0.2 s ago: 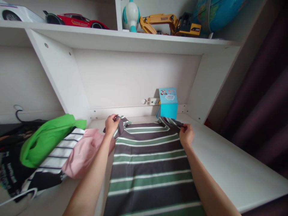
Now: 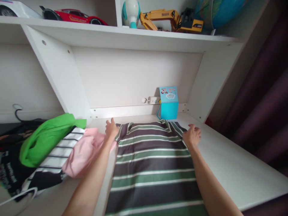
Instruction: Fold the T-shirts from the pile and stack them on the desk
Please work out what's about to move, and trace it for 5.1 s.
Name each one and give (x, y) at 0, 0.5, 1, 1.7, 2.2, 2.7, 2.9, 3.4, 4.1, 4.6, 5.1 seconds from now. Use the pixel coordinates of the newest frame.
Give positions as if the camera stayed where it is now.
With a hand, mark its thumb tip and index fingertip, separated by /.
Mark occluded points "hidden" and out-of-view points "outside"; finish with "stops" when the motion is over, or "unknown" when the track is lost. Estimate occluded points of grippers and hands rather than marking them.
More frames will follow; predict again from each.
left hand: (119, 125)/(115, 118) (133, 131)/(137, 129) (129, 142)/(133, 144) (129, 122)/(126, 124) (128, 125)/(128, 122) (124, 132)/(124, 132) (128, 124)/(128, 124) (117, 122)/(116, 119) (135, 133)/(132, 127) (138, 131)/(135, 126) (133, 132)/(131, 126)
right hand: (187, 131)/(188, 125) (168, 133)/(168, 134) (168, 134)/(168, 131) (168, 134)/(168, 130) (169, 135)/(168, 131) (171, 133)/(172, 130) (171, 133)/(172, 130) (171, 133)/(171, 130) (157, 135)/(158, 129) (149, 150)/(150, 139) (142, 174)/(146, 157)

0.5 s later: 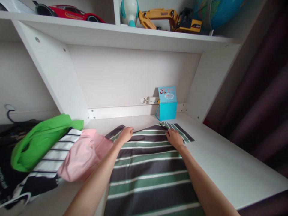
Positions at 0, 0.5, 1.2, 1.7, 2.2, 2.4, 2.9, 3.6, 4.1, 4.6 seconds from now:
left hand: (132, 131)/(135, 130) (128, 143)/(132, 145) (128, 123)/(124, 124) (127, 126)/(126, 122) (123, 133)/(123, 133) (127, 125)/(127, 125) (115, 122)/(114, 120) (133, 134)/(130, 128) (137, 132)/(134, 127) (131, 132)/(130, 127)
right hand: (167, 134)/(167, 134) (167, 134)/(167, 131) (167, 134)/(167, 131) (168, 136)/(167, 131) (170, 133)/(171, 130) (170, 133)/(171, 130) (169, 134)/(170, 130) (156, 135)/(157, 129) (148, 151)/(149, 140) (142, 176)/(145, 158)

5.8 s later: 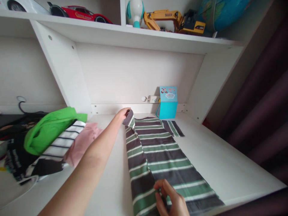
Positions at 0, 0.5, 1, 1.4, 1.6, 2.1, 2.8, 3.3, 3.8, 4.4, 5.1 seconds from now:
gray and green striped T-shirt: (160, 162) (161, 161) (160, 160) (157, 159) (157, 159) (158, 157) (148, 158) (151, 162) (150, 161) stops
left hand: (132, 109)/(130, 110) (136, 120)/(136, 117) (139, 131)/(136, 123) (139, 129)/(135, 123) (136, 127)/(132, 122) (138, 127)/(138, 121) (133, 121)/(133, 117) (137, 128)/(137, 120) (131, 123)/(132, 117) (138, 129)/(137, 124) (139, 129)/(136, 123)

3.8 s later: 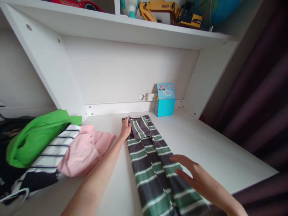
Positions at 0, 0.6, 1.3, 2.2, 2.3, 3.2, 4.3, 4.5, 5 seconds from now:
gray and green striped T-shirt: (153, 161) (152, 159) (152, 159) (153, 170) (153, 172) (144, 126) (157, 146) (157, 147) (170, 140)
left hand: (130, 123)/(131, 116) (138, 129)/(136, 123) (138, 129)/(135, 123) unknown
right hand: (175, 174)/(169, 163) (143, 131)/(144, 123) (170, 176)/(163, 157) unknown

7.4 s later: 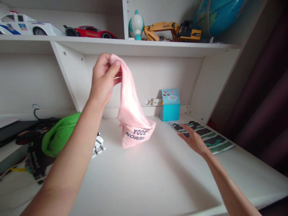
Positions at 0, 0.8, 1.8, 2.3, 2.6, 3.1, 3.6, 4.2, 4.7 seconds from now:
pink T-shirt with lettering: (133, 117) (162, 157) (146, 138) (144, 146) (143, 150) (141, 158) (146, 99) (147, 160) (148, 162)
left hand: (119, 66)/(115, 66) (173, 129)/(167, 129) (106, 87)/(104, 91) unknown
right hand: (180, 134)/(180, 125) (166, 138)/(155, 127) (183, 118)/(186, 118) (159, 178)/(148, 150) outside/(122, 186) (228, 209)/(214, 181) (208, 81)/(207, 79) (199, 171)/(192, 165) (179, 132)/(177, 133)

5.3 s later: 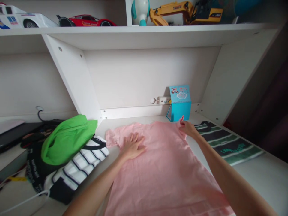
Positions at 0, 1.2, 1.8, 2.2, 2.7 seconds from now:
pink T-shirt with lettering: (158, 168) hidden (158, 166) (171, 168) (173, 166)
right hand: (181, 127)/(181, 126) outside/(119, 205) outside (161, 203)/(159, 201) (149, 213)/(147, 189)

